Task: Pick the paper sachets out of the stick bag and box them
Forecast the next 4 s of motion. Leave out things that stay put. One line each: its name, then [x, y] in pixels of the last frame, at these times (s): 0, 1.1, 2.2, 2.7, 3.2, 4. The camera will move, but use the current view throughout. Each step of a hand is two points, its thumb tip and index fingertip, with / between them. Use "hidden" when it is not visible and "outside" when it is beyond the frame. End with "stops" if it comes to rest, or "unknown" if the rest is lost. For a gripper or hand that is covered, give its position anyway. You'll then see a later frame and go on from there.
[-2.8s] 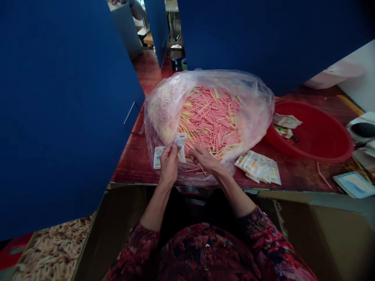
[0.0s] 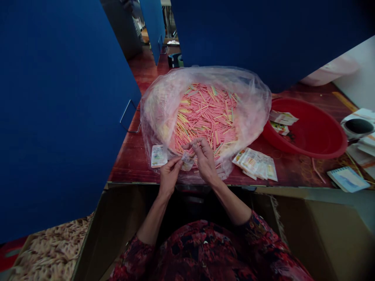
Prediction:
small printed paper sachet: [187, 162] [187, 168] hidden hidden [162, 198] [162, 198]

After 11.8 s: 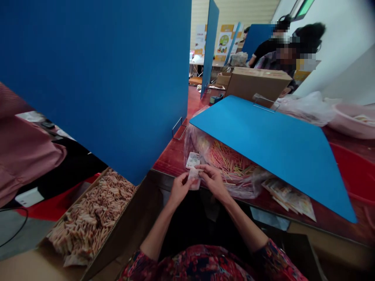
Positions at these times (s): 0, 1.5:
blue divider panel: [275, 144] [274, 130]
left hand: [194, 177]/[194, 173] [225, 135]/[231, 132]

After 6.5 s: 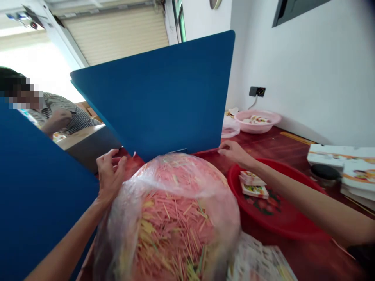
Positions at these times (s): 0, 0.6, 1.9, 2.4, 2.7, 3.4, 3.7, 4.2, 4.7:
blue divider panel: [164, 98] [105, 213] stops
left hand: [126, 157]/[119, 149] outside outside outside outside outside outside outside outside

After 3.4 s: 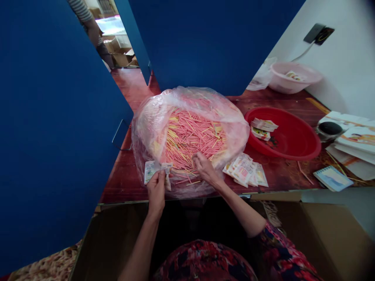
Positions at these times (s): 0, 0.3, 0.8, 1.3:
small printed paper sachet: [166, 175] [168, 177] [177, 178] [185, 183]
left hand: [165, 170]/[169, 173] [165, 172]/[169, 177] [175, 173]/[178, 176] [183, 176]/[185, 181]
right hand: [194, 160]/[192, 161] [188, 170]/[186, 170] [189, 161]/[191, 160] [190, 149]/[189, 153]

